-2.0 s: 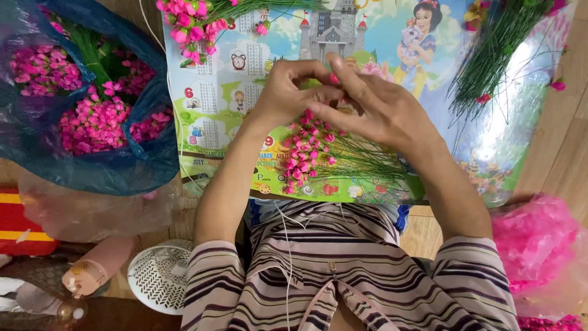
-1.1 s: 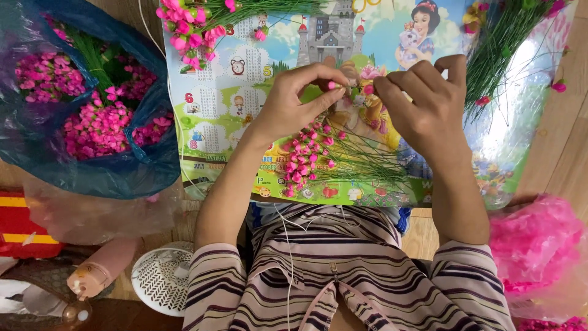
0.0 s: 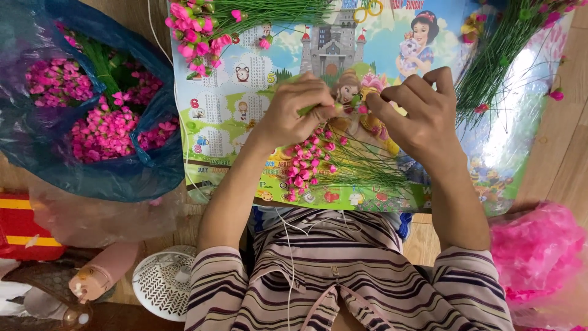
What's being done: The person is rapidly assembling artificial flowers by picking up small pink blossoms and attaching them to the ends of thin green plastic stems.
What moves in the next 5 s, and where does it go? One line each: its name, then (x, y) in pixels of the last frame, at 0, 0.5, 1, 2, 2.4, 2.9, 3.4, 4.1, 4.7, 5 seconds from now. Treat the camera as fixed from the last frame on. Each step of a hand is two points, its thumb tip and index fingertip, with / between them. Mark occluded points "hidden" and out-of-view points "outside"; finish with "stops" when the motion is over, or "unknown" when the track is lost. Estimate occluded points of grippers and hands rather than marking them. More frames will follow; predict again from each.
pink blossom with green stem: (336, 108) (337, 104) (345, 107) (344, 105) (346, 104) (340, 103) (341, 100) (341, 106) (348, 107) (343, 110)
pink blossom with green stem: (363, 109) (354, 116) (346, 126) (342, 126) (343, 126) (353, 117) (353, 120) (345, 131) (350, 133) (353, 131)
left hand: (334, 108)/(328, 118) (328, 103)/(315, 125) (347, 111)/(328, 128) (338, 108)/(332, 119) (340, 104)/(336, 117) (333, 104)/(320, 121) (332, 104)/(333, 111) (330, 114)/(330, 116) (336, 111)/(339, 120) (347, 119)/(358, 102)
right hand: (374, 89)/(370, 98) (370, 96)/(362, 110) (357, 111)/(351, 115) (357, 103)/(354, 108) (358, 105)/(352, 109) (365, 99)/(358, 100) (365, 97)/(359, 100) (358, 103)/(350, 109) (364, 104)/(355, 112) (367, 98)/(360, 111)

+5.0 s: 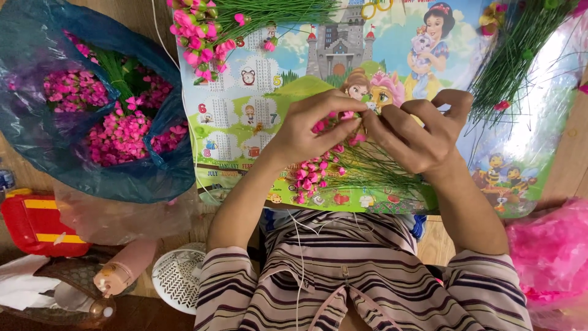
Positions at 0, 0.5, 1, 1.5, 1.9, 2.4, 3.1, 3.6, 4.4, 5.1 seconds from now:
pink blossom with green stem: (349, 115) (340, 116) (337, 121) (340, 122) (351, 115) (353, 112) (358, 114) (354, 112) (335, 116) (336, 117)
pink blossom with green stem: (360, 137) (372, 131) (371, 137) (368, 137) (373, 129) (383, 125) (378, 126) (380, 122) (419, 160) (464, 145)
left hand: (354, 124)/(365, 106) (349, 119)/(352, 113) (348, 121)/(349, 126) (359, 127)/(350, 125) (354, 118)/(356, 112) (347, 120)/(352, 104) (355, 129)/(357, 114) (345, 102)/(348, 101) (330, 151)/(337, 148) (324, 148)/(337, 138)
right hand: (374, 103)/(368, 116) (386, 106)/(378, 104) (382, 112)/(376, 110) (379, 109)/(376, 110) (389, 97)/(382, 105) (395, 90)/(392, 103) (390, 92)/(389, 104) (399, 92)/(391, 103) (439, 149)/(422, 156) (465, 141)/(473, 142)

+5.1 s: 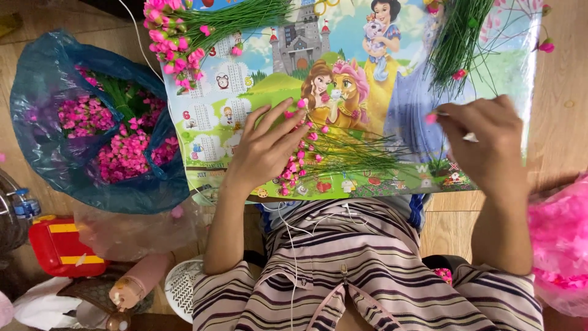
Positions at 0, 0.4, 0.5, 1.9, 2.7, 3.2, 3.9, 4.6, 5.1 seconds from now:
pink blossom with green stem: (431, 118) (350, 141) (347, 141) (318, 94) (314, 98) (315, 98) (312, 101) (308, 115) (311, 95)
left hand: (300, 139)/(308, 126) (347, 156)/(351, 132) (342, 152)/(347, 135) (311, 94)/(310, 102) (307, 94)/(294, 121) (311, 99)/(299, 124) (308, 108)/(326, 102) (298, 108)/(305, 128) (302, 94)/(299, 111)
right hand: (432, 114)/(438, 113) (366, 134)/(364, 139) (367, 136)/(357, 140) (331, 93)/(323, 101) (335, 107)/(317, 109) (340, 106)/(317, 108) (333, 99)/(312, 110) (321, 110)/(312, 124) (332, 92)/(315, 107)

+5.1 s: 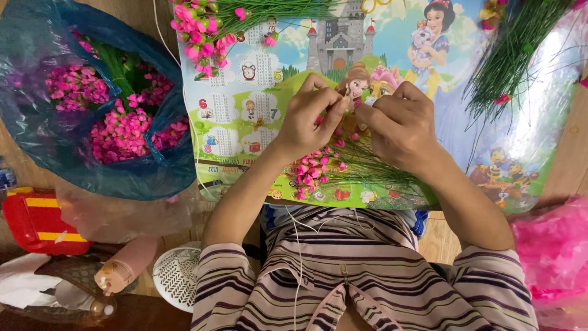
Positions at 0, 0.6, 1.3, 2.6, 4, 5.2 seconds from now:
pink blossom with green stem: (352, 103) (356, 102) (356, 104) (351, 130) (362, 114) (360, 107)
left hand: (344, 102)/(335, 118) (347, 102)/(340, 118) (351, 108)/(341, 125) (346, 120)/(350, 132) (351, 120)/(365, 122) (339, 114)/(356, 112)
right hand: (374, 102)/(352, 116) (379, 104)/(355, 118) (354, 121)/(356, 114) (359, 130)/(356, 128) (397, 104)/(368, 110) (396, 99)/(375, 114)

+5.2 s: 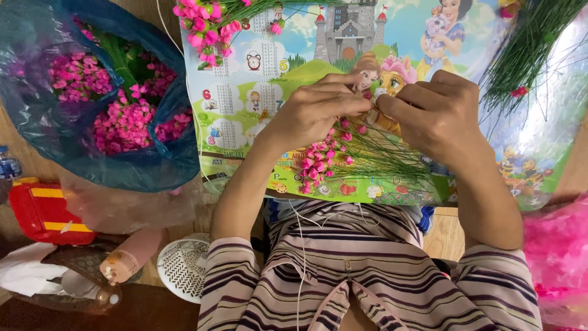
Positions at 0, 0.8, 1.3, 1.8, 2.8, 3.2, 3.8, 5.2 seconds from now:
small bunch of green stems with pink buds: (509, 8) (509, 8) (509, 8) (493, 15) (404, 75) (386, 83) (380, 90) (382, 90)
left hand: (347, 105)/(366, 103) (319, 133)/(331, 140) (348, 168)/(363, 158) (368, 223)/(398, 213) (374, 74)/(375, 61) (374, 96)/(387, 77) (372, 90)/(365, 106) (373, 95)/(369, 107)
right hand: (408, 89)/(385, 105) (455, 157)/(438, 163) (544, 39)/(542, 50) (520, 10)/(528, 29) (428, 63)/(414, 43) (399, 82)/(389, 85) (395, 90)/(387, 94) (396, 94)/(387, 102)

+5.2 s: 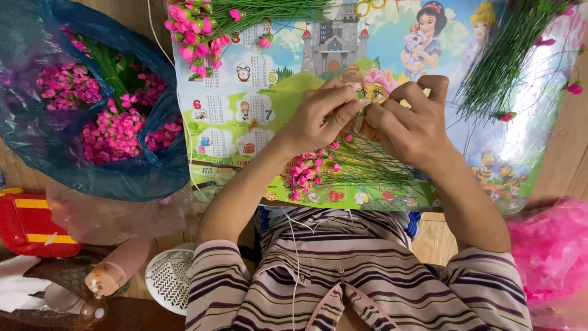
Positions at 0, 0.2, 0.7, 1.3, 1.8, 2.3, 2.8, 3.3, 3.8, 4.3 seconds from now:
left hand: (356, 105)/(353, 117) (357, 103)/(345, 115) (360, 105)/(348, 116) (365, 109)/(374, 95) (360, 111)/(362, 106) (353, 112)/(361, 102) (357, 117)/(362, 106) (362, 125)/(364, 101) (358, 107)/(369, 95) (360, 114)/(366, 111)
right hand: (376, 104)/(368, 112) (361, 110)/(364, 100) (366, 102)/(370, 100) (377, 95)/(378, 98) (371, 91)/(373, 98) (373, 92)/(369, 98) (376, 88)/(383, 105) (367, 104)/(380, 105) (371, 102)/(375, 104) (380, 98)/(378, 101)

